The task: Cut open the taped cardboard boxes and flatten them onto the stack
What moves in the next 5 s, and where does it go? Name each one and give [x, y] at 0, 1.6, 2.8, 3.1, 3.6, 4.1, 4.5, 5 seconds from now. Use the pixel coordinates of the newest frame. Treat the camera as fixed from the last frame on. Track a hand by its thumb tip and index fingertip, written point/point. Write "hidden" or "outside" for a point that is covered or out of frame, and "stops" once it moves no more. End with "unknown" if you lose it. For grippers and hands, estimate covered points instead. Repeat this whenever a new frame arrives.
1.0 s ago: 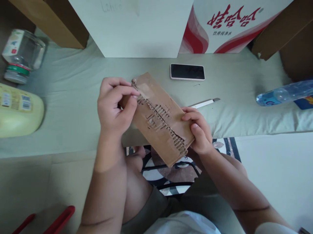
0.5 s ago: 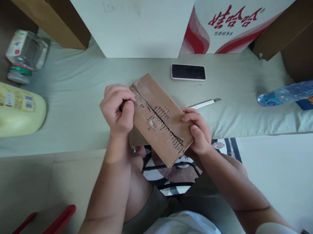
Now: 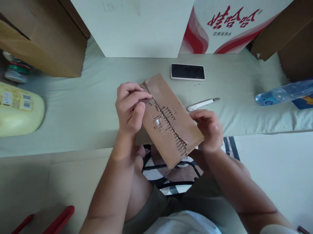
brown cardboard box with torn seam: [167, 120] [182, 125] [180, 126] stops
white utility knife: [202, 104] [205, 118] [196, 122] [200, 127] [200, 128] [197, 125] [195, 124] [194, 122]
left hand: [143, 104]/[150, 100] [160, 111]/[165, 103] [160, 111]/[164, 105] [160, 111]/[165, 105] [160, 111]/[164, 105] [159, 110]/[164, 105] [161, 113]/[161, 107] [159, 111]/[161, 106]
right hand: [206, 119]/[192, 115] [203, 123]/[193, 112] [194, 131]/[186, 125] [197, 133]/[189, 130] [200, 136]/[192, 134] unknown

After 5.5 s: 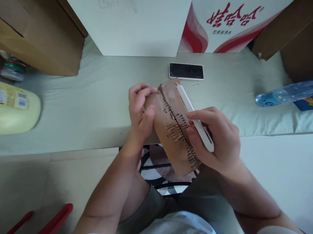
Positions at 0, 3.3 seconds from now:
brown cardboard box with torn seam: [175, 127] [156, 122]
white utility knife: [194, 117] [211, 108]
right hand: [189, 128]/[183, 121] [186, 157]/[181, 142]

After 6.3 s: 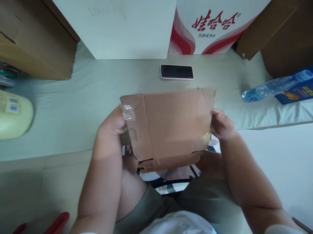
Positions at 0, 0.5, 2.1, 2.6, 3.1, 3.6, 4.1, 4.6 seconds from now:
brown cardboard box with torn seam: [169, 128] [174, 125] hidden hidden [268, 29] stops
brown cardboard box with yellowish tape patch: [35, 44] [35, 44] [35, 44] [35, 44] [35, 44] [35, 44] [43, 39] [151, 99]
left hand: [146, 113]/[141, 111] [152, 105]/[148, 105] [122, 91]/[130, 86] [129, 86]/[138, 85] [116, 86]/[124, 84] [66, 102]/[55, 103] [52, 107]/[44, 113] [43, 92]/[76, 91]
right hand: [215, 114]/[204, 117] [205, 106]/[208, 95] unknown

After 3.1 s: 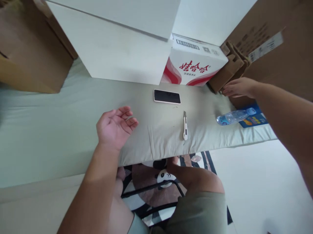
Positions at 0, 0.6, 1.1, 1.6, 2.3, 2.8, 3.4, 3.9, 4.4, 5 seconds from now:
brown cardboard box with yellowish tape patch: [33, 57] [33, 57] [42, 55] [146, 120] [158, 129] [156, 131] [157, 129] [144, 98] [157, 122] [148, 135]
left hand: [116, 109]/[125, 108] [59, 122]/[50, 125] [40, 128]/[31, 135] [44, 116]/[79, 115] [133, 115]/[132, 109] [133, 118]/[131, 109] [130, 115]/[133, 111] [115, 116]/[111, 120] [153, 140]/[145, 146] [131, 118]/[123, 109]

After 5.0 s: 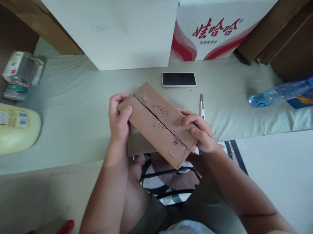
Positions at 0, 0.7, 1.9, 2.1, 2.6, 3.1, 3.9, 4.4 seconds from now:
white utility knife: [202, 107] [192, 105] [191, 129] [181, 130] [182, 128] [180, 127] [180, 127] [185, 128]
brown cardboard box with yellowish tape patch: [159, 124] [161, 124] [173, 132] stops
left hand: [132, 107]/[126, 98] [133, 104]/[127, 100] [150, 109]/[146, 106] [149, 109]/[146, 106] stops
right hand: [188, 129]/[181, 127] [195, 113]/[196, 101] [174, 134]/[170, 118] [170, 134]/[161, 120] [171, 130]/[163, 116] [170, 129]/[162, 116] [171, 129]/[162, 115] [172, 129]/[165, 118]

